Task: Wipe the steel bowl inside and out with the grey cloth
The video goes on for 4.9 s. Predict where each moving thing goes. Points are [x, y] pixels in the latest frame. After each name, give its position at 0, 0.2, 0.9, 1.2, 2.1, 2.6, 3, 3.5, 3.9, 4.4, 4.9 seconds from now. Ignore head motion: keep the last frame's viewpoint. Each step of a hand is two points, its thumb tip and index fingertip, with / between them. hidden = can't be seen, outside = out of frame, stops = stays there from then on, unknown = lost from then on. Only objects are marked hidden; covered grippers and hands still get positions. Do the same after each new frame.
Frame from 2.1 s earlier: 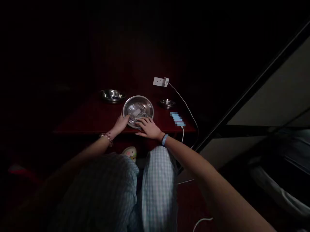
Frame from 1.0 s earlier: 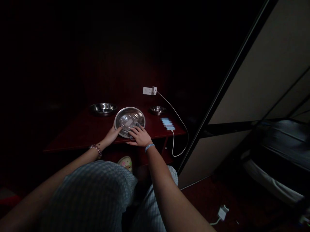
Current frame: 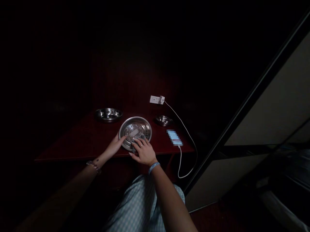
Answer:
large steel bowl: [135, 134] [135, 134] [133, 138] [132, 139] [133, 131] stops
grey cloth: [137, 142] [136, 142] [135, 139] [134, 138] [135, 136] [134, 135] [133, 135] [140, 137] [138, 137] [128, 138] [124, 140]
left hand: [126, 134]/[127, 129] [127, 135]/[127, 130] [126, 146]/[125, 134] [129, 145]/[129, 135] [128, 139]/[124, 128] [127, 138]/[124, 127] [127, 136]/[124, 126] [126, 133]/[126, 125] [124, 132]/[126, 128] stops
right hand: [129, 154]/[131, 144] [130, 152]/[131, 144] [132, 148]/[128, 138] [130, 146]/[127, 136] [130, 143]/[130, 137] [129, 141]/[130, 137] [129, 140]/[129, 137] [134, 141]/[138, 134] [136, 139]/[136, 134] [134, 141]/[128, 137] [122, 148]/[123, 136]

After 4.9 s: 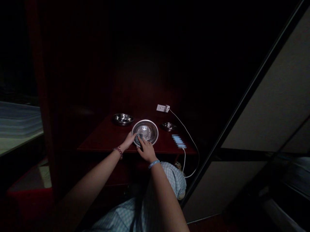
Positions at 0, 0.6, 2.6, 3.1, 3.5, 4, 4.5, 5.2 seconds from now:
grey cloth: [139, 140] [145, 142] stops
right hand: [137, 146]/[138, 136] [141, 143]/[144, 141] [146, 144]/[145, 136] stops

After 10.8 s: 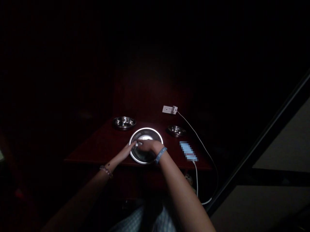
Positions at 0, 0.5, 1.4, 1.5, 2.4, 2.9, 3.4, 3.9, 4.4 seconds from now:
grey cloth: [141, 151] [144, 150] [149, 147] [147, 148] [138, 154] [137, 153] [139, 154] [149, 150] [153, 137]
left hand: [136, 141]/[138, 140] [133, 138]/[136, 136] [133, 139]/[135, 135] [134, 140]/[134, 135] stops
right hand: [138, 147]/[137, 142] [148, 145]/[145, 140] [147, 152]/[144, 147] [148, 152]/[144, 147] [133, 165]/[135, 147] [134, 164]/[134, 148] [138, 159]/[136, 152] [145, 153]/[144, 150] [154, 144]/[151, 141]

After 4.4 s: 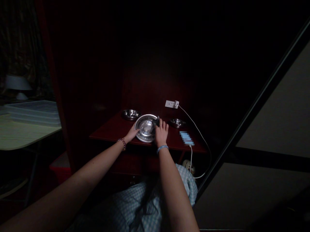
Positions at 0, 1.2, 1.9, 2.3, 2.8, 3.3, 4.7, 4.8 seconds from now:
grey cloth: [156, 123] [157, 124] [157, 123] [156, 122] [152, 121] [147, 121] [146, 124] [145, 125]
left hand: [141, 128]/[140, 120] [141, 124]/[142, 120] [140, 122]/[142, 120] [141, 122]/[143, 120] [141, 123]/[143, 121] [141, 123]/[143, 120] [144, 126]/[144, 123] [144, 127]/[144, 123]
right hand: [157, 128]/[155, 126] [150, 134]/[155, 126] [151, 133]/[156, 125] [150, 133]/[154, 124] [150, 133]/[152, 122] [148, 134]/[149, 123] [146, 134]/[145, 126] [146, 134]/[146, 126]

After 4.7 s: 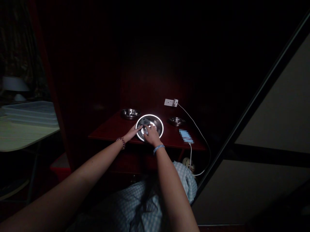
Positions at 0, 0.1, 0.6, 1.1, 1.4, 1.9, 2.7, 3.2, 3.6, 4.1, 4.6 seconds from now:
grey cloth: [145, 122] [144, 124] [143, 126] [143, 126] [141, 128] [140, 131] [143, 133] [146, 134] [149, 134] [150, 132] [156, 129]
left hand: [143, 125]/[143, 122] [143, 126]/[143, 122] [145, 129]/[144, 121] [141, 123]/[145, 123] [138, 120]/[143, 121] [141, 123]/[142, 122] stops
right hand: [145, 133]/[145, 125] [145, 133]/[145, 125] [144, 135]/[145, 123] [144, 135]/[144, 123] [144, 135]/[143, 125] [144, 131]/[141, 129] [145, 127]/[147, 130] [148, 127]/[150, 130] [151, 127]/[153, 129] [151, 127]/[152, 129] [151, 131]/[150, 133]

